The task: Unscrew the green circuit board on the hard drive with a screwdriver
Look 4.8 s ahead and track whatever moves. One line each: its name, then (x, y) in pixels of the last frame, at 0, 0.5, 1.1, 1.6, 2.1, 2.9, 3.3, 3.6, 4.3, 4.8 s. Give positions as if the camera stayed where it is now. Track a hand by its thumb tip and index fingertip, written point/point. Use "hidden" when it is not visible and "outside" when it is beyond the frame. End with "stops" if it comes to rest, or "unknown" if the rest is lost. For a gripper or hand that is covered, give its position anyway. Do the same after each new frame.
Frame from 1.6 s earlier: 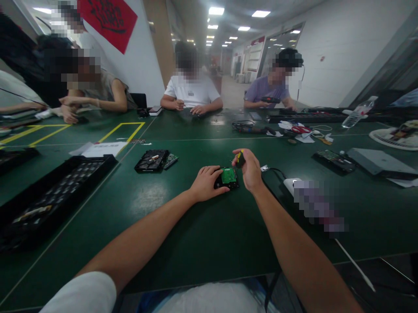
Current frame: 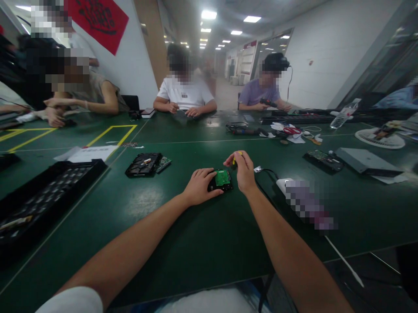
right hand: (237, 150)/(231, 156) (239, 151)/(228, 154) (246, 149)/(230, 154) (238, 151)/(232, 157) stops

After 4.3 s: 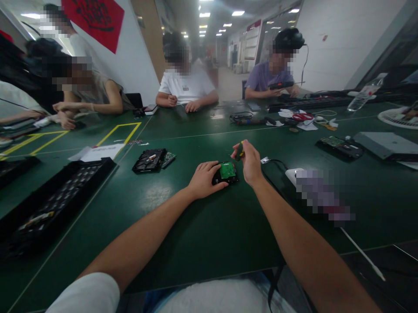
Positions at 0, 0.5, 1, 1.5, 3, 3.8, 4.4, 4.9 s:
right hand: (246, 139)/(235, 148) (245, 141)/(235, 146) (252, 138)/(236, 150) (244, 140)/(235, 151) (251, 139)/(236, 149) (238, 143)/(236, 149) (241, 141)/(238, 149) (242, 141)/(236, 147)

